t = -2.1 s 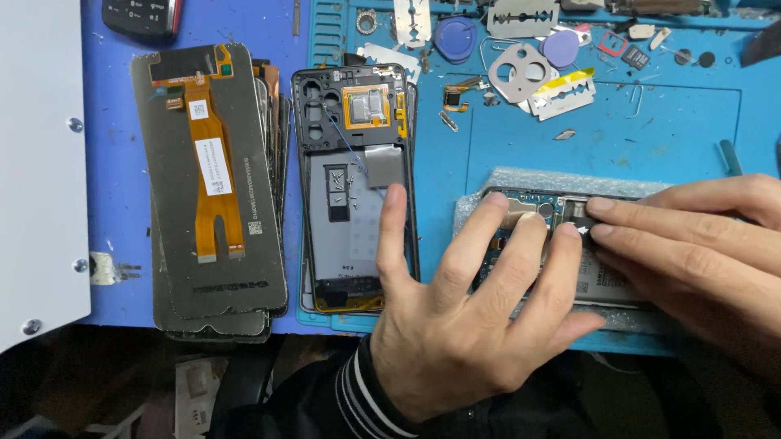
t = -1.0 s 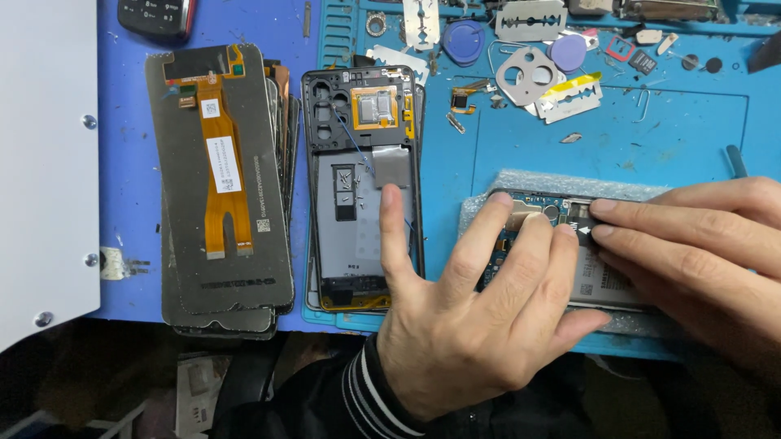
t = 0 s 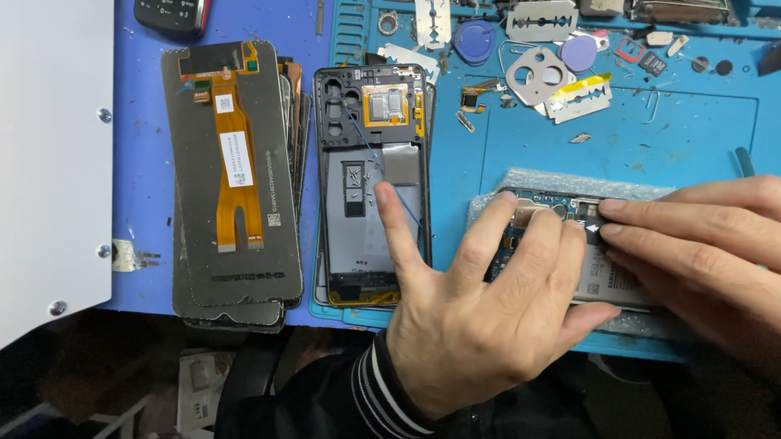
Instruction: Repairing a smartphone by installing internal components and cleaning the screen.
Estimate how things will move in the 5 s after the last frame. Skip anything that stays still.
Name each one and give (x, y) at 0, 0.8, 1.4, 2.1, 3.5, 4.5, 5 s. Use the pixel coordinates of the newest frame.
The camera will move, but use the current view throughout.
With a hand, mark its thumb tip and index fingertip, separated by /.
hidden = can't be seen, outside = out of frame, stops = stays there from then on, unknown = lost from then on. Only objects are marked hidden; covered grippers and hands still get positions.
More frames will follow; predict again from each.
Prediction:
black main flex cable with white lettering: (596, 227) (595, 228) (600, 227) (597, 230) (596, 229) (598, 231) (610, 234)
left hand: (619, 292)/(577, 215) (619, 295)/(571, 220) (584, 285)/(571, 255) (608, 300)/(574, 231) (582, 305)/(564, 242) (564, 320)/(578, 223) (575, 310)/(592, 220)

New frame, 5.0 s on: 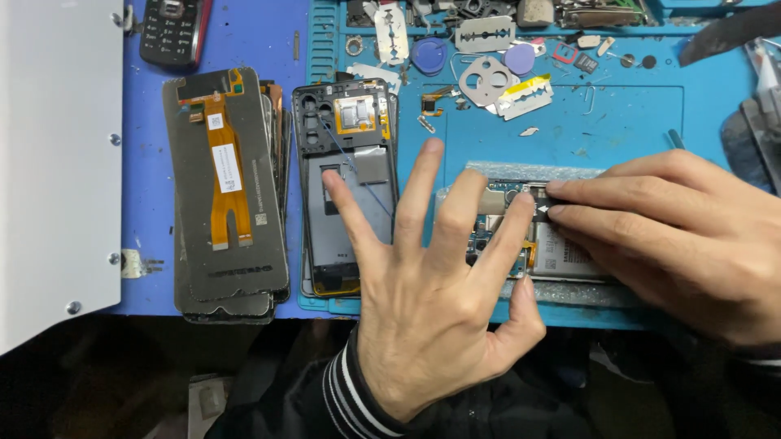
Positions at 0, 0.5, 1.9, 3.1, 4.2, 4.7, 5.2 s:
black main flex cable with white lettering: (547, 207) (623, 210) (636, 209) (638, 213) (632, 210) (629, 211) (622, 212)
left hand: (528, 281)/(532, 197) (610, 293)/(623, 200) (701, 221)/(707, 180) (691, 243)/(703, 211) (669, 240)/(678, 216) (663, 237)/(670, 216) (674, 248)/(685, 220)
right hand: (585, 245)/(557, 211) outside (697, 278)/(699, 246) (699, 272)/(698, 246) (681, 269)/(678, 246) stops

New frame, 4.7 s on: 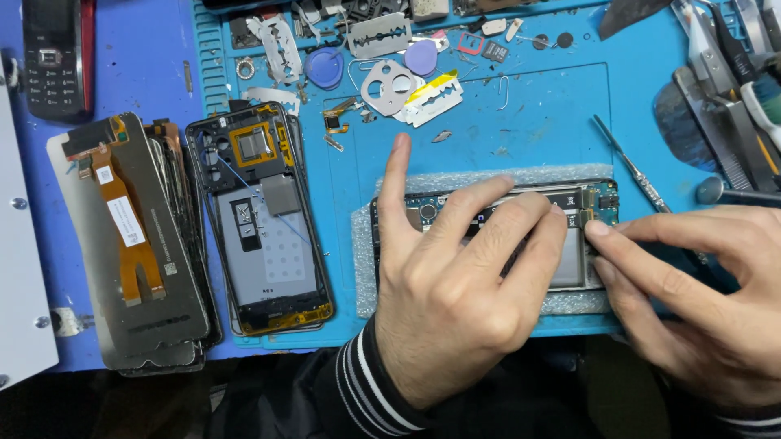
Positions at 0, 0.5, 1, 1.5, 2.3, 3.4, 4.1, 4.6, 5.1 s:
left hand: (555, 233)/(557, 211) (569, 243)/(573, 213) (569, 243)/(569, 216) (568, 245)/(569, 222) (559, 246)/(555, 237) (556, 244)/(553, 227) (559, 246)/(553, 221) (560, 249)/(559, 218) (560, 250)/(561, 219)
right hand: (609, 254)/(594, 233) (612, 251)/(597, 227) (607, 243)/(595, 225) (597, 255)/(584, 228) (593, 269)/(585, 228) (597, 254)/(581, 228) (596, 282)/(580, 241) (606, 256)/(579, 230) (612, 253)/(585, 224)

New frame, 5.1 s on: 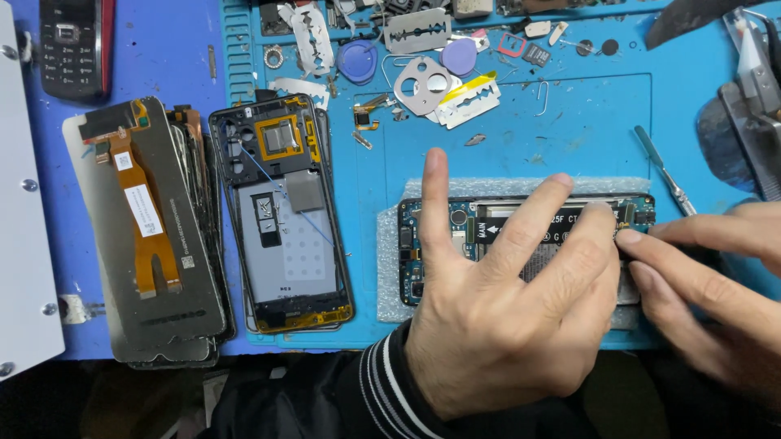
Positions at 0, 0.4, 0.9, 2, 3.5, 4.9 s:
left hand: (615, 266)/(617, 233) (614, 262)/(612, 240) (613, 257)/(609, 239) (616, 265)/(612, 244) (613, 261)/(604, 247) (613, 265)/(603, 257)
right hand: (649, 270)/(626, 237) (667, 272)/(631, 237) (661, 273)/(618, 234) (646, 262)/(616, 242) (660, 284)/(631, 241) (668, 259)/(634, 224)

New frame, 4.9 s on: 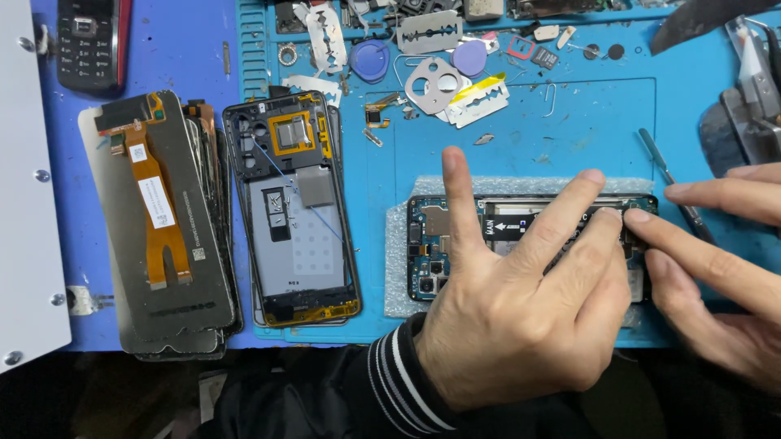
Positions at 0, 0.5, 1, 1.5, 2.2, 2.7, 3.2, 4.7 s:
left hand: (618, 259)/(608, 251) (622, 256)/(616, 238) (625, 258)/(609, 255) (621, 260)/(613, 254) (624, 266)/(618, 252) (634, 305)/(623, 286) (509, 411)/(510, 397) (443, 328)/(445, 318)
right hand: (670, 257)/(636, 222) (668, 258)/(637, 216) (679, 272)/(662, 211) unknown

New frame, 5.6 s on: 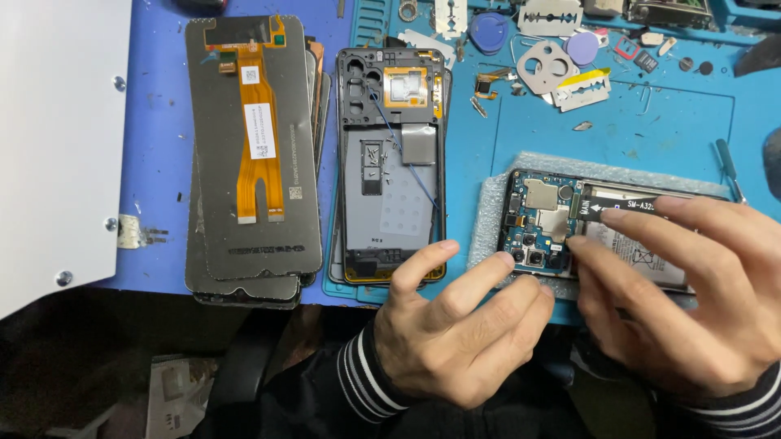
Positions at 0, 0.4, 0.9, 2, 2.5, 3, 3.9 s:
right hand: (595, 266)/(577, 244) (573, 282)/(573, 251) (587, 266)/(577, 246) (612, 274)/(577, 241) (588, 263)/(563, 251) (640, 278)/(599, 238) (616, 280)/(582, 257)

